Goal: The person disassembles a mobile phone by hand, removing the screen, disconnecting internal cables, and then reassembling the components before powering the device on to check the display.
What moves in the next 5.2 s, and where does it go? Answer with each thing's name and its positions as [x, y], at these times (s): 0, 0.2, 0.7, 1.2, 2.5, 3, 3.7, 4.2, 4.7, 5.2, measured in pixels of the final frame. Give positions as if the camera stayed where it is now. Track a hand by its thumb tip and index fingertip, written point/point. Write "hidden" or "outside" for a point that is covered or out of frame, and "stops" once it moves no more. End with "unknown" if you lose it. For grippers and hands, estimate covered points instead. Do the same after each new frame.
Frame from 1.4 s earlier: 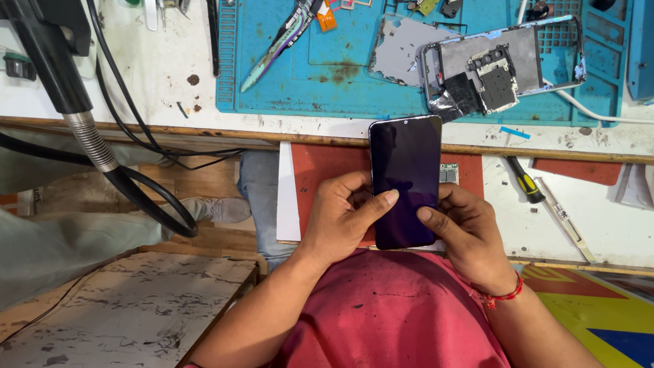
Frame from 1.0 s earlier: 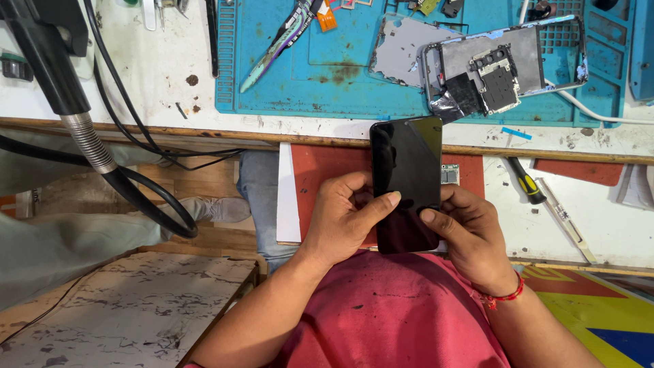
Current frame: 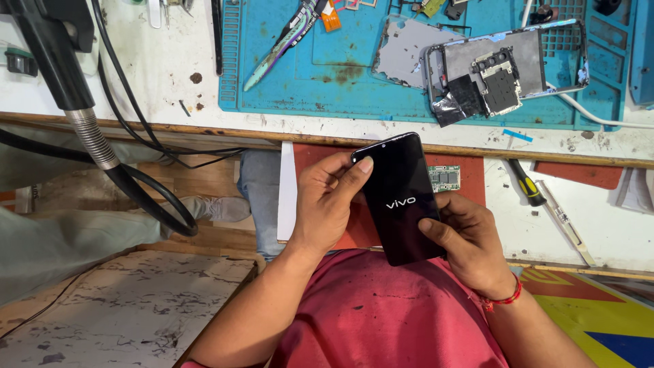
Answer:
black Vivo smartphone: [401, 199] [403, 199] [402, 200] [401, 201] [395, 212] [395, 225] [400, 223] [416, 211] [424, 228] [408, 194]
left hand: [366, 164]/[376, 167] [368, 163]/[377, 169] [365, 164]/[372, 173] [364, 164]/[372, 174] [384, 186]/[378, 173] [372, 175]/[367, 175] [375, 178]/[373, 163] [398, 227]/[381, 207] [402, 241]/[390, 224] [385, 185]/[374, 146]
right hand: [425, 223]/[419, 212] [427, 223]/[420, 212] [426, 225]/[420, 215] [426, 224]/[422, 213] [422, 233]/[416, 219] [428, 246]/[421, 238] [429, 247]/[422, 235] [432, 227]/[426, 217] [435, 223]/[425, 207] [436, 222]/[428, 210]

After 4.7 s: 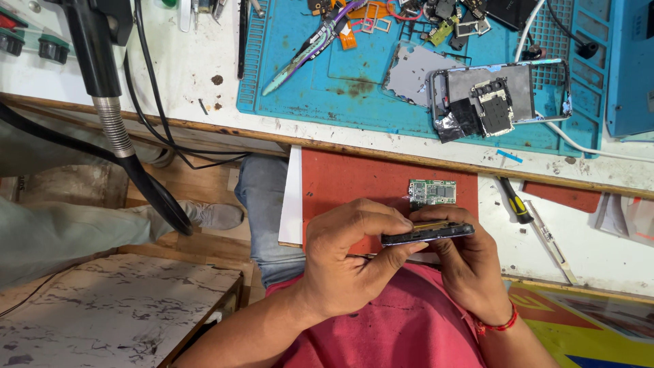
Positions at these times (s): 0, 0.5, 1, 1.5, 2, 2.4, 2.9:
black Vivo smartphone: [427, 234] [411, 203] [415, 200] stops
left hand: [412, 243]/[403, 225] [394, 191]/[384, 154] [401, 209]/[399, 193] stops
right hand: [434, 232]/[425, 217] [434, 231]/[426, 220] [434, 227]/[425, 214] [434, 228]/[425, 216] [445, 226]/[432, 216] stops

